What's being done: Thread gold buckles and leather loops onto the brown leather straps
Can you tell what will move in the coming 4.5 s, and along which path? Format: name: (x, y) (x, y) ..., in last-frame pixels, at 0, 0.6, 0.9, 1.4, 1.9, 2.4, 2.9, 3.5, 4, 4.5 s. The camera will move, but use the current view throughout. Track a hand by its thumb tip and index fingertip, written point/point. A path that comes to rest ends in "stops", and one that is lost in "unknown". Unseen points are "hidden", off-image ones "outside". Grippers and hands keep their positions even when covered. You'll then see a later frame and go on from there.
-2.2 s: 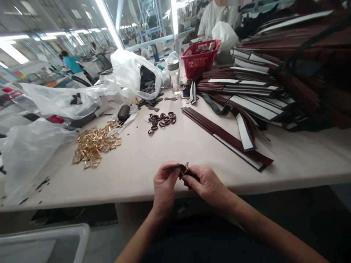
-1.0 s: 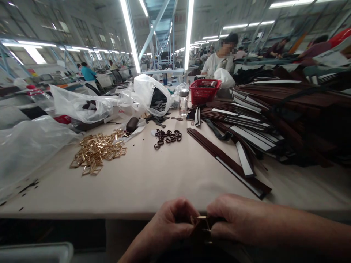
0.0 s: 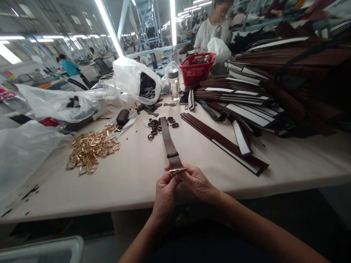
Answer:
brown leather strap: (169, 145) (187, 125) (188, 131) (188, 132) (180, 136) (177, 137) (179, 137) (176, 137) (178, 138) (179, 138)
gold buckle: (178, 171) (196, 155) (198, 158) (194, 161) (186, 166) hidden hidden hidden (186, 169) (187, 169)
dark leather loop: (173, 155) (193, 140) (193, 141) (191, 142) (182, 148) (179, 150) (179, 152) (180, 149) (182, 149) (182, 148)
dark leather loop: hidden hidden (153, 132) (178, 150) (177, 153) (180, 158) (182, 160) (183, 158) (184, 159) (186, 160)
left hand: (180, 173)/(182, 169) (160, 144)/(160, 142) (156, 136)/(154, 137) (177, 150)/(176, 150) (179, 153)/(176, 149) (179, 155)/(179, 154) (181, 159)/(181, 158) (182, 161)/(181, 161) (180, 159)/(183, 158) (183, 164)/(184, 163)
right hand: (178, 170)/(168, 171) (195, 148)/(189, 152) (199, 149)/(190, 154) (193, 152)/(188, 157) (183, 160)/(182, 164) (180, 163)/(182, 165) (178, 166)/(180, 166) (182, 164)/(182, 166) (185, 162)/(183, 164) (186, 164)/(185, 165)

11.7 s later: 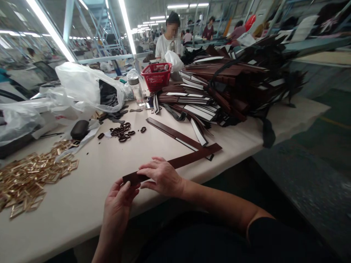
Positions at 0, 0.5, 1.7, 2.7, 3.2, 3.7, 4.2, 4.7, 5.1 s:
brown leather strap: (177, 163) (176, 164) (185, 161) (195, 160) (179, 159) (169, 167) (169, 164) (177, 163) (178, 162)
dark leather loop: hidden hidden hidden (142, 158) (146, 170) (151, 166) (145, 166) (150, 166) (150, 165)
left hand: (133, 182)/(127, 178) (133, 183)/(127, 172) (93, 161)/(113, 172) (142, 160)/(141, 167) (142, 163)/(147, 165) (149, 167)/(152, 164) (143, 168)/(145, 172) unknown
right hand: (138, 188)/(137, 172) (139, 185)/(140, 176) (152, 165)/(153, 167) (154, 159)/(155, 161) (154, 169)/(151, 167) (155, 167)/(153, 163) (151, 170)/(148, 160) (151, 169)/(149, 164) (151, 167)/(150, 162)

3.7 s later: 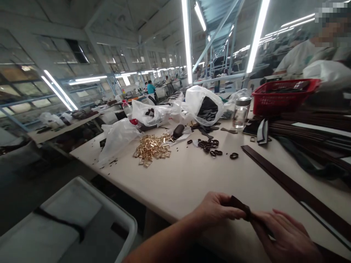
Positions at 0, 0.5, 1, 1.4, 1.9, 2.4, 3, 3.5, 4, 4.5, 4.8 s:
brown leather strap: (285, 245) (289, 241) (309, 254) (315, 256) outside outside outside outside outside outside outside
dark leather loop: (247, 213) (237, 207) (242, 211) (243, 210) (247, 209) hidden hidden hidden hidden hidden hidden
gold buckle: hidden hidden hidden (170, 154) (195, 157) (233, 191) (235, 195) (239, 194) (254, 208) (258, 212) (259, 229)
left hand: (247, 215)/(246, 211) (234, 207)/(232, 213) unknown
right hand: (252, 219)/(249, 211) (242, 217)/(241, 201) (243, 215)/(240, 206) (244, 215)/(242, 205) (247, 211)/(245, 203) (252, 213)/(252, 206) (257, 213)/(258, 205) (249, 224)/(248, 214) (251, 211)/(253, 202) (291, 245)/(286, 247) (269, 240)/(263, 243)

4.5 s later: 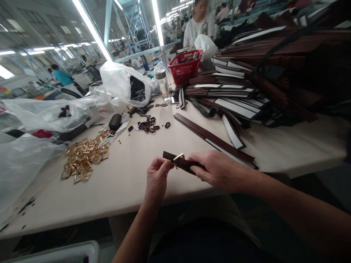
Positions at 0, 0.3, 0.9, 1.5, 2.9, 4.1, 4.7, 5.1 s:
brown leather strap: (217, 178) (211, 198) (205, 208) (206, 205) (172, 156) (180, 130) (183, 128) (179, 130)
gold buckle: (177, 159) (179, 171) (172, 178) (174, 167) (164, 194) (187, 151) (190, 155) (184, 157)
dark leather loop: (167, 125) (167, 125) (167, 125) (167, 125) (167, 125) (167, 125) (171, 125) (174, 148)
left hand: (171, 161)/(169, 166) (174, 167)/(171, 169) (168, 170)/(164, 165) (160, 180)/(167, 170) (163, 198)/(165, 203) (179, 150)/(180, 154) (172, 126)/(171, 130) (172, 149)/(172, 152)
right hand: (193, 168)/(192, 171) (183, 173)/(182, 178) (171, 179)/(174, 184) (170, 172)/(178, 181) (160, 174)/(166, 179) (186, 148)/(179, 150) (191, 143)/(184, 149) (182, 148)/(181, 156)

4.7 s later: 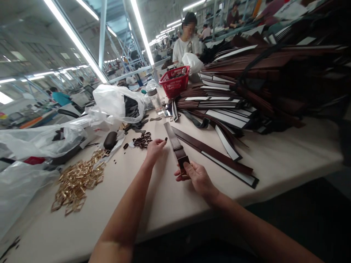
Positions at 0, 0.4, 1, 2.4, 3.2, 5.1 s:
brown leather strap: (175, 145) (172, 147) (167, 150) (161, 162) (121, 180) hidden
dark leather loop: (178, 149) (174, 154) (168, 161) (164, 167) hidden hidden
gold buckle: (185, 174) (179, 175) hidden (179, 190) (176, 200) hidden
dark leather loop: (166, 140) (168, 166) (173, 173) (173, 178) hidden hidden
left hand: (166, 142)/(165, 145) (166, 169)/(166, 171) (170, 175)/(170, 168) (159, 167)/(165, 164) (170, 188)/(174, 182) unknown
right hand: (184, 161)/(179, 167) (176, 167)/(176, 175) (172, 177)/(174, 183) (174, 181)/(174, 187) (170, 191)/(164, 188) (208, 139)/(208, 139)

